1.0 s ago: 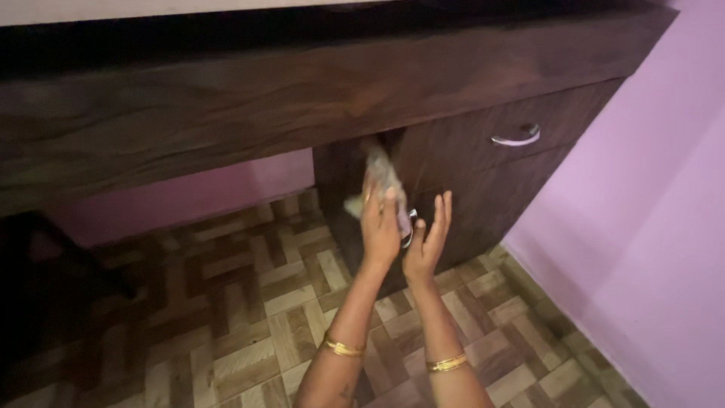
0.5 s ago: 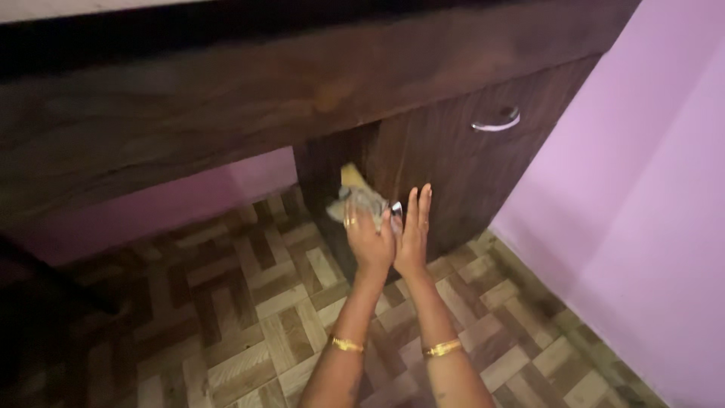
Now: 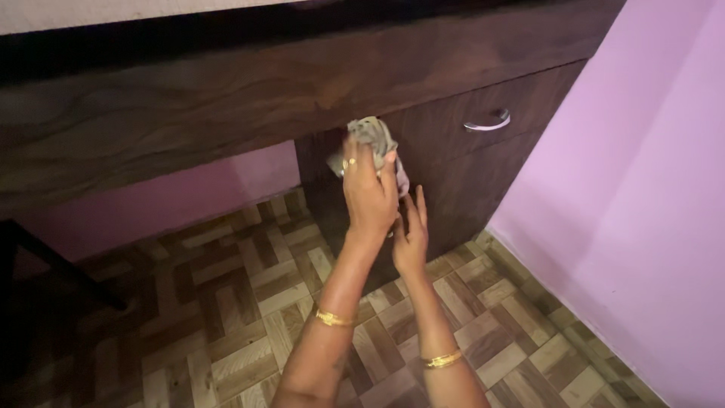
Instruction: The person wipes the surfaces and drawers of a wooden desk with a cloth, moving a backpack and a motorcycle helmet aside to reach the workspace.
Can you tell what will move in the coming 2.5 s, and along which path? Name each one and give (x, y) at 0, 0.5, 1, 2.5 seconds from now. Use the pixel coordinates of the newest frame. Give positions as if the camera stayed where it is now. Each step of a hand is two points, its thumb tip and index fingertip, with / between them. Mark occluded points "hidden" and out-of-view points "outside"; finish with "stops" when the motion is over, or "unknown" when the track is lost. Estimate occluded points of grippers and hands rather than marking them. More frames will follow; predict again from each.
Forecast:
grey and yellow cleaning cloth: (372, 145) (350, 205) (363, 203) (413, 116)
left hand: (390, 161)/(373, 148) (349, 204)/(355, 205) (323, 190)/(377, 185) (389, 244)/(370, 195)
right hand: (398, 216)/(407, 190) (413, 210)/(411, 193) (349, 228)/(359, 195) (376, 155)/(395, 120)

